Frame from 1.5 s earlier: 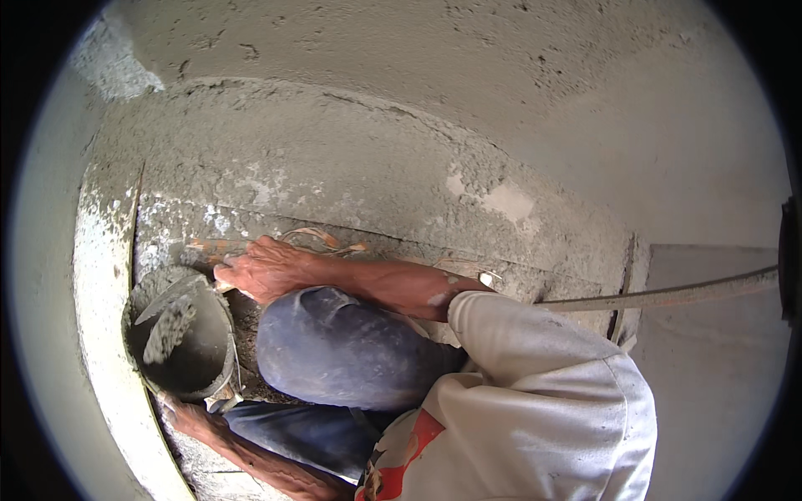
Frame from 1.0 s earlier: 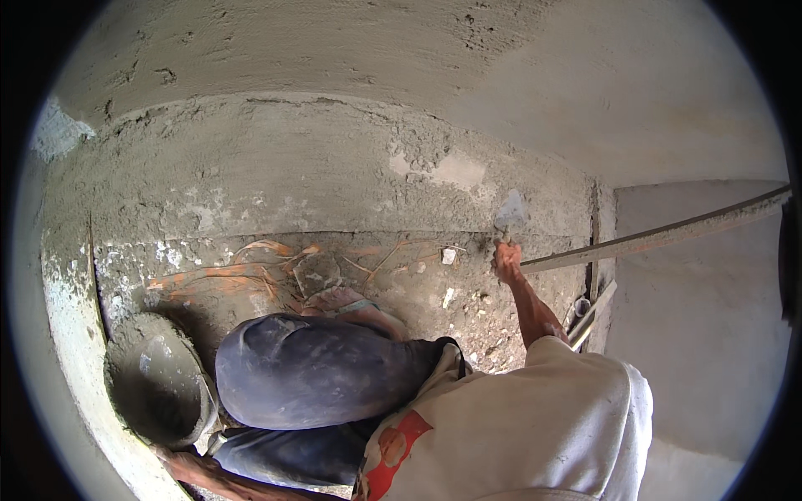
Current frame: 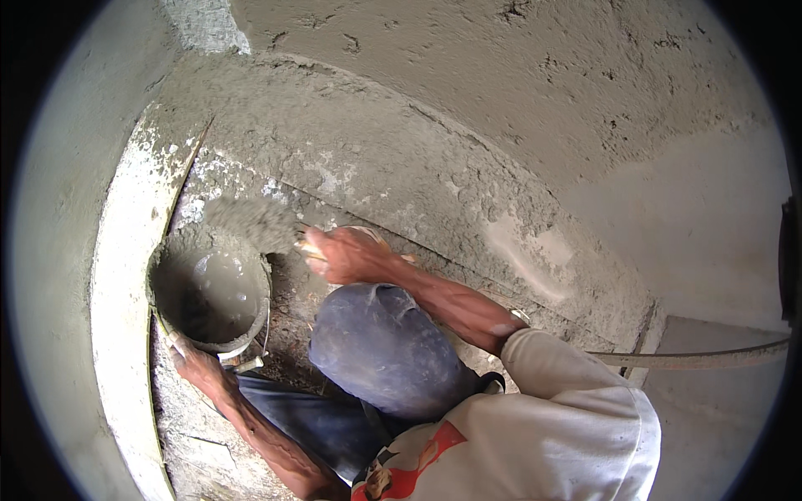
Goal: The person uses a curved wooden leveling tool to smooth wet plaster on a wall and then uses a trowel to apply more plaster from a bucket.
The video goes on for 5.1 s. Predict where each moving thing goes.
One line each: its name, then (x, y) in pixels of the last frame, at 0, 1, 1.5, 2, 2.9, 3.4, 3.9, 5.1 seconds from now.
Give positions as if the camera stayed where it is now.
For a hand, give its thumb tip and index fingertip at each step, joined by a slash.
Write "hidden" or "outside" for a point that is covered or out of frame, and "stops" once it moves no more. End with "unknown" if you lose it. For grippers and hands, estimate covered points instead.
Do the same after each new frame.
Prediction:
pointed steel trowel with wooden handle: (269, 230) (492, 215) (357, 200) (501, 235) (271, 204) (450, 186) (401, 153) (403, 218)
left hand: (174, 333)/(176, 329) (173, 339)/(182, 336) (172, 338)/(185, 332) (176, 352)/(185, 348) (179, 342)/(199, 344) (179, 348)/(192, 340) (181, 343)/(192, 335) (178, 344)/(196, 344)
right hand: (316, 268)/(322, 251) (481, 233)/(486, 235) (367, 240)/(377, 229) (486, 268)/(489, 271) (312, 245)/(319, 224) (455, 216)/(459, 219) (407, 173)/(414, 174) (426, 219)/(440, 211)

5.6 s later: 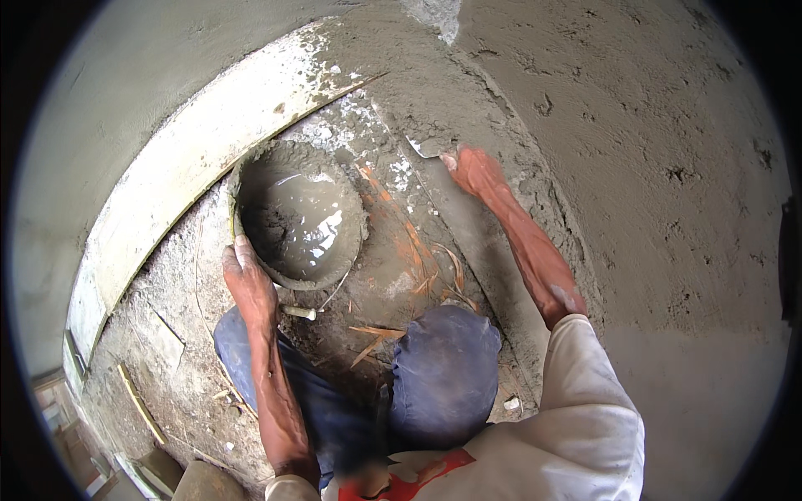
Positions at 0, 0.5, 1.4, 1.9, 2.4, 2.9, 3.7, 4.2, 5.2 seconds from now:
pointed steel trowel with wooden handle: (429, 147) (479, 223) (409, 199) (516, 169) (494, 136) (450, 209) (354, 162) (490, 150) (444, 123)
left hand: (240, 239)/(253, 247) (245, 238)/(256, 238) (241, 233)/(256, 243) (238, 237)/(255, 251) (239, 239)/(254, 255) (228, 262)/(244, 264) (235, 243)/(247, 247) (235, 251)/(253, 255) (225, 263)/(240, 261)
right hand: (441, 155)/(462, 160) (507, 244)/(523, 243) (443, 225)/(459, 216) (532, 185)/(545, 190) (518, 163)/(536, 166) (478, 222)/(498, 218) (404, 181)/(421, 164) (508, 169)/(521, 171) (459, 136)/(474, 143)

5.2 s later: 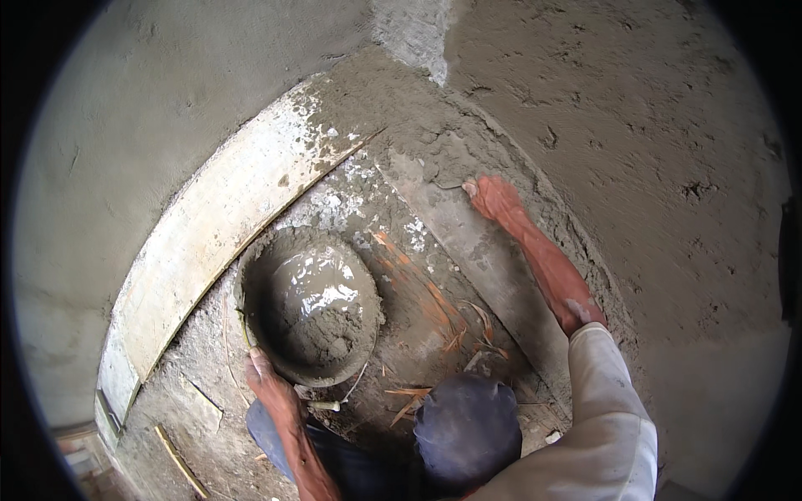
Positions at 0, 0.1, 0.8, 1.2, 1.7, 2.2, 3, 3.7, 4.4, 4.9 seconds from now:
pointed steel trowel with wooden handle: (450, 174) (450, 144) (393, 197) (446, 151) (468, 139) (462, 145) (451, 225) (463, 166) (536, 244) (535, 201)
left hand: (252, 350)/(267, 345) (255, 344)/(270, 341) (260, 335)/(277, 341) (250, 346)/(268, 342) stops
right hand: (468, 186)/(483, 189) (464, 156)/(480, 160) (418, 220)/(433, 221) (454, 164)/(448, 182) (485, 154)/(496, 154) (480, 170)/(498, 169) (486, 236)/(499, 236) (492, 194)/(508, 188) (550, 274)/(553, 284) (554, 227)/(567, 227)

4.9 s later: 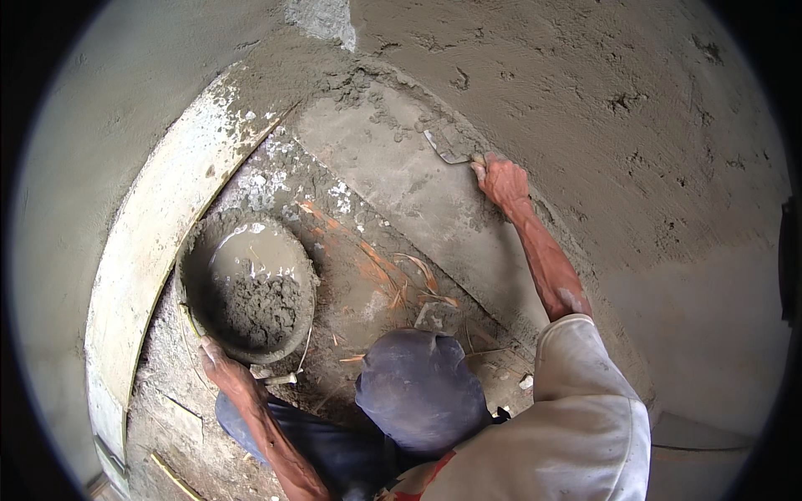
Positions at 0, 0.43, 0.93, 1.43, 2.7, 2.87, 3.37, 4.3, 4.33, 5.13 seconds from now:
round mortar bucket: (247, 287) (250, 283) (247, 286) (245, 283) (236, 298) (239, 300) stops
pointed steel trowel with wooden handle: (452, 147) (315, 235) (503, 206) (324, 231) (455, 173) (469, 204) (450, 152) (355, 253) (355, 253) (259, 212)
left hand: (202, 340)/(211, 332) (207, 331)/(211, 324) (204, 338)/(208, 333) (201, 336)/(204, 329) (203, 362)/(212, 357) (206, 360)/(209, 354) (206, 362)/(218, 354) (213, 354)/(222, 345) (213, 353)/(223, 345) (206, 360)/(220, 354)
right hand: (475, 168)/(490, 166) (385, 251)/(385, 225) (524, 236)/(531, 235) (394, 260)/(395, 233) (422, 198)/(435, 196) (473, 235)/(483, 230) (471, 162)/(488, 165) (359, 289)/(364, 273) (360, 292)/(365, 275) (268, 248)/(292, 216)

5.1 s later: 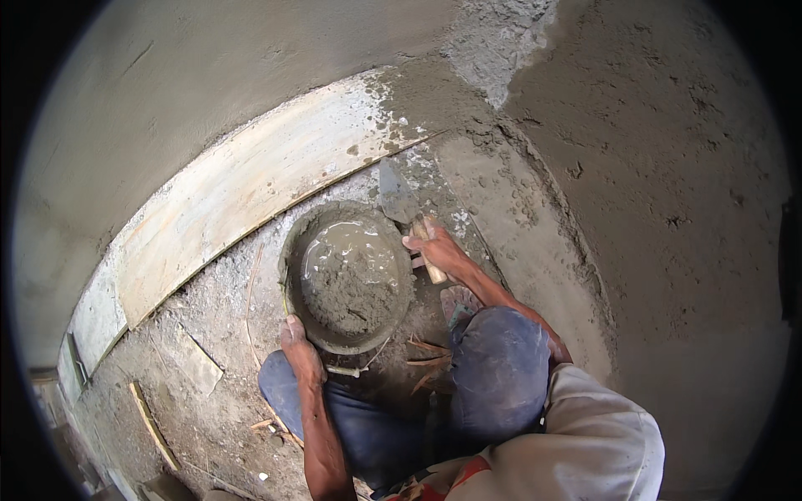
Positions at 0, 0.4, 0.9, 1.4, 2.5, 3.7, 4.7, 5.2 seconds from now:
round mortar bucket: (347, 277) (346, 252) (371, 217) (374, 212) (375, 207) (375, 212) (372, 217) (370, 219)
pointed steel trowel with wooden handle: (401, 207) (390, 177) (484, 168) (452, 122) (476, 123) (444, 109) (475, 136) (433, 87)
left hand: (291, 316)/(304, 317) (299, 280)/(294, 282) (303, 237)/(319, 246) (306, 229)/(320, 236) (303, 226)/(322, 228) (303, 232)/(320, 234) (300, 237)/(317, 241) (297, 237)/(316, 244)
right hand: (406, 240)/(421, 222) (400, 208)/(407, 200) (503, 183)/(505, 186) (463, 133)/(473, 143) (491, 133)/(501, 140) (453, 110)/(465, 115) (486, 140)/(499, 145) (440, 88)/(451, 94)

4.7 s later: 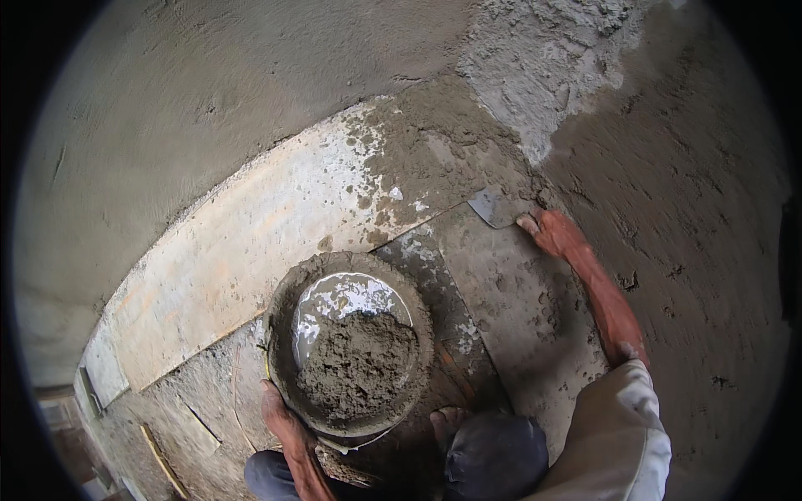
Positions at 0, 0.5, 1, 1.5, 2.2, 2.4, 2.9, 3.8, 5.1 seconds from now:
pointed steel trowel with wooden handle: (500, 209) (446, 127) (415, 180) (452, 120) (481, 123) (493, 127) (452, 206) (417, 288) (423, 379)
left hand: (262, 383)/(285, 376) (259, 381)/(285, 376) (256, 381)/(284, 378) (255, 382)/(282, 379) (259, 381)/(281, 374) (261, 379)/(282, 371) (259, 374)/(286, 368) (263, 368)/(292, 361) (289, 358)/(310, 344)
right hand: (515, 220)/(531, 222) (455, 129)/(471, 136) (464, 195)/(475, 189) (456, 124)/(456, 148) (496, 140)/(504, 143) (509, 149)/(521, 151) (479, 254)/(488, 246) (480, 327)/(488, 304) (438, 387)/(439, 372)

